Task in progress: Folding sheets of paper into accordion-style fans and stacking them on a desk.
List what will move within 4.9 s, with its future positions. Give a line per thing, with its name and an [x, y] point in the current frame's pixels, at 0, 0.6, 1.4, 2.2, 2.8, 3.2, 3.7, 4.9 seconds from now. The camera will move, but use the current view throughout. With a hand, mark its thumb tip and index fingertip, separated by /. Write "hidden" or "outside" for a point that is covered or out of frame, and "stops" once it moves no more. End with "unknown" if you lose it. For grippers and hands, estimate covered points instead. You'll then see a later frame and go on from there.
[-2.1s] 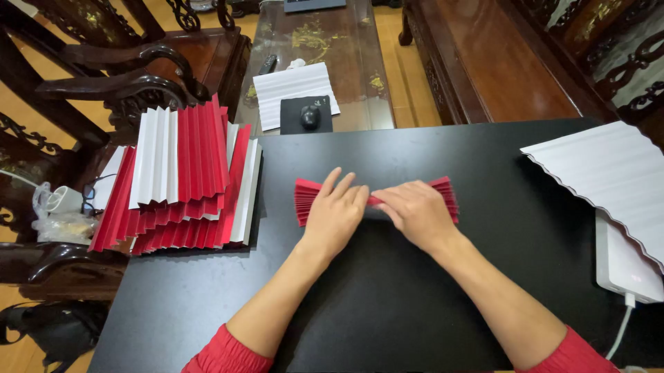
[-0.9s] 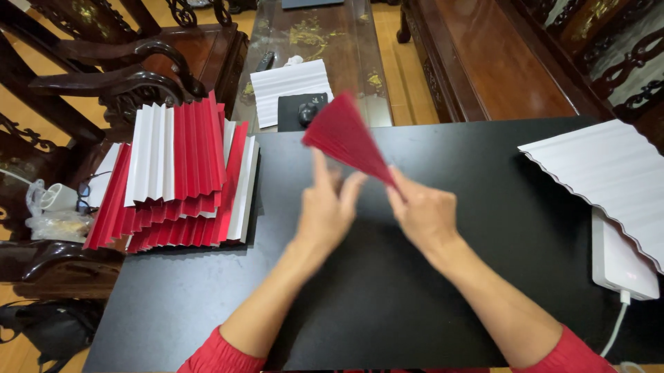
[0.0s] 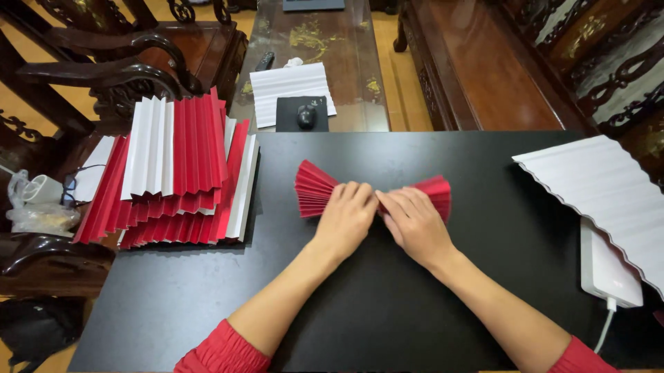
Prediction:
red and white pleated paper fan: [375, 200] [371, 197] [368, 196] [370, 194] [368, 195] [369, 191] [369, 195] [345, 187]
left hand: [372, 206]/[374, 200] [363, 210]/[361, 201] [339, 197]/[333, 197] [373, 208]/[364, 182] [365, 204]/[366, 184] [361, 197]/[360, 190] [365, 203]/[361, 193] [335, 189]/[336, 187]
right hand: [384, 210]/[378, 192] [385, 210]/[385, 197] [402, 200]/[391, 196] [372, 219]/[373, 184] [372, 208]/[367, 186] [376, 198]/[372, 188] [375, 197]/[373, 190] [448, 172]/[432, 157]

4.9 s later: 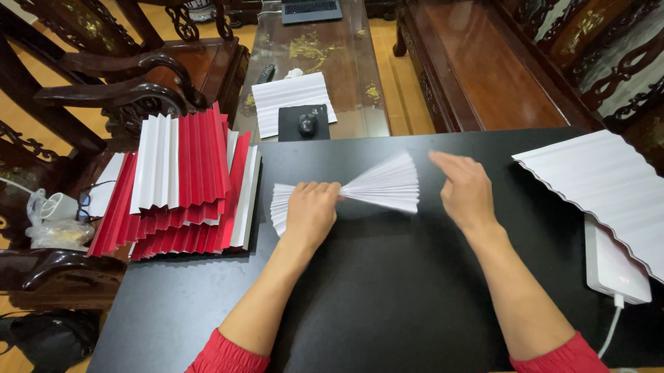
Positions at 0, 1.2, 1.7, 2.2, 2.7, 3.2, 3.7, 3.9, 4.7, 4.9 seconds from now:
red and white pleated paper fan: [345, 193] [356, 192] [370, 198] [369, 206] [368, 201] [369, 201] [368, 198] [368, 196] stops
left hand: [336, 195]/[337, 193] [350, 206]/[354, 195] [357, 206]/[364, 195] [357, 218]/[360, 211] [359, 209]/[355, 202] [341, 210]/[338, 202] [340, 201]/[335, 199] [339, 198]/[334, 197] [350, 200]/[353, 179] [350, 200]/[345, 195]
right hand: [446, 173]/[430, 160] [369, 208]/[360, 185] [378, 205]/[379, 200] [379, 216]/[378, 209] [378, 209]/[377, 197] [399, 208]/[398, 200] [399, 198]/[400, 198] [401, 197]/[402, 200] [382, 200]/[385, 189] [382, 199]/[383, 189]

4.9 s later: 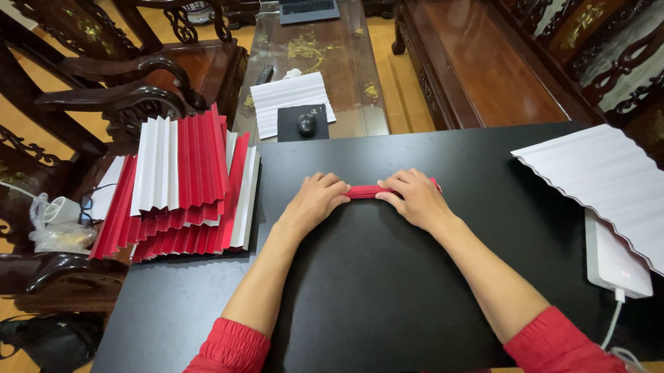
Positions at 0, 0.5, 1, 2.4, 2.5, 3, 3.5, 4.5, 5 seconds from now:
red and white pleated paper fan: [369, 192] [370, 192] [375, 195] [372, 203] [372, 203] [374, 207] [373, 208] [386, 213] [383, 210]
left hand: [349, 200]/[344, 194] [349, 200]/[349, 185] [358, 206]/[358, 198] [337, 209]/[333, 204] [322, 210]/[316, 205] [367, 215]/[362, 205] [366, 213]/[358, 207] [325, 213]/[326, 205] [324, 207]/[323, 206]
right hand: [381, 197]/[382, 188] [380, 193]/[377, 183] [383, 190]/[381, 186] [379, 206]/[376, 197] [379, 206]/[378, 196] [377, 214]/[373, 203] [425, 184]/[424, 168] [535, 174]/[532, 175] [547, 184]/[542, 181]

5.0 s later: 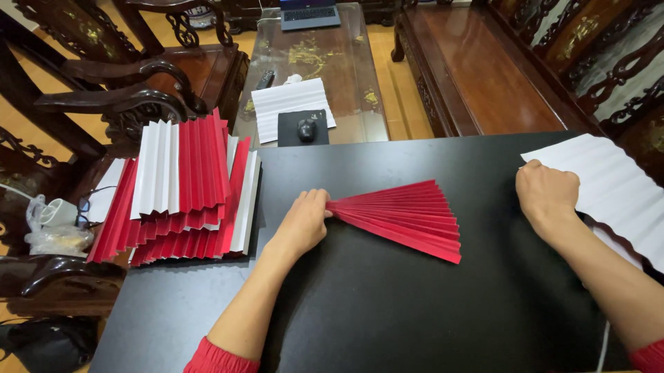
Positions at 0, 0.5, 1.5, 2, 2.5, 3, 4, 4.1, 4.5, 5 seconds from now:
red and white pleated paper fan: [384, 214] [217, 91] [176, 156] stops
red and white creased paper sheet: [604, 192] [584, 170] [344, 210] [363, 186] [364, 184] [367, 185] [371, 176] stops
left hand: [325, 211]/[324, 210] [187, 180]/[185, 162] [259, 172]/[242, 164] [368, 244]/[372, 222] [357, 239]/[359, 229] [351, 228]/[349, 224] [365, 223]/[367, 201] [368, 224]/[369, 206] [352, 209]/[352, 208] [343, 202]/[342, 205]
right hand: [545, 190]/[540, 187] [524, 141]/[536, 164] [412, 258]/[421, 243] [403, 234]/[401, 214] [392, 228]/[393, 228] [384, 223]/[376, 225] [379, 228]/[379, 215] [379, 227]/[380, 213] [388, 217]/[387, 204] [386, 209]/[385, 204]

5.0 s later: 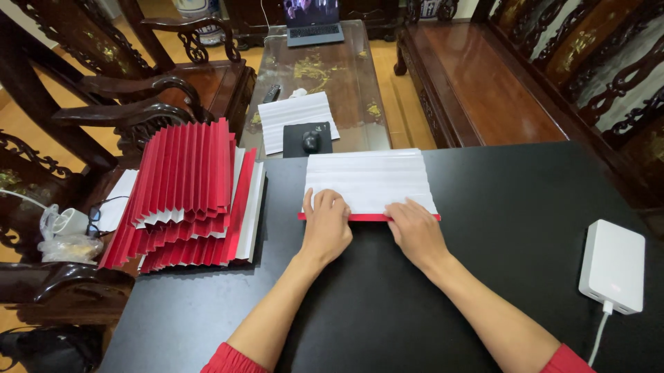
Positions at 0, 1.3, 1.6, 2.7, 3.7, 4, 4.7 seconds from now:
left hand: [345, 212]/[344, 215] [370, 226]/[382, 217] [361, 227]/[366, 219] [325, 216]/[322, 218] [364, 208]/[359, 195] [354, 213]/[332, 190] [359, 214]/[359, 199]
right hand: [388, 219]/[386, 214] [383, 232]/[372, 209] [393, 226]/[393, 218] [414, 214]/[416, 218] [374, 233]/[366, 211] [377, 231]/[372, 207] [378, 234]/[371, 212]

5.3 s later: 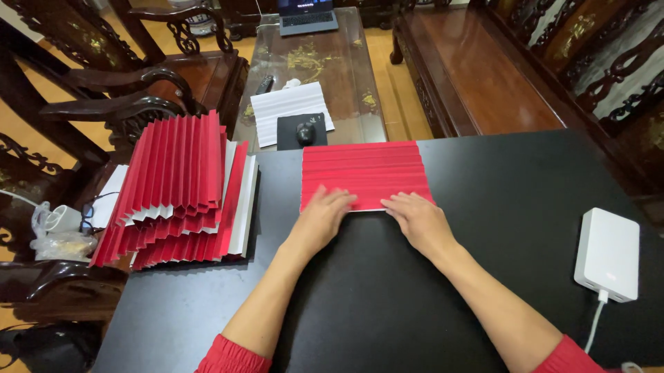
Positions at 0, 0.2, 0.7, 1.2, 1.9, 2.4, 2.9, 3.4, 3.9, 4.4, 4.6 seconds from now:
red and white creased paper sheet: [365, 177] [364, 176] [361, 174] [362, 171] [351, 163] [360, 181] [362, 179] stops
left hand: [346, 212]/[353, 199] [349, 212]/[353, 208] [341, 202]/[351, 202] [375, 204]/[360, 208] [353, 206]/[362, 188] [359, 218]/[357, 217] [331, 211]/[326, 211] [347, 214]/[357, 205] [328, 200]/[307, 185] [337, 205]/[338, 183] [324, 206]/[321, 184]
right hand: [388, 213]/[383, 201] [386, 210]/[383, 203] [377, 211]/[373, 188] [388, 201]/[375, 191] [365, 217]/[364, 204] [380, 214]/[382, 212] [395, 208]/[401, 211] [366, 226]/[359, 208] [374, 218]/[381, 197] [364, 228]/[360, 203] [383, 210]/[382, 200]

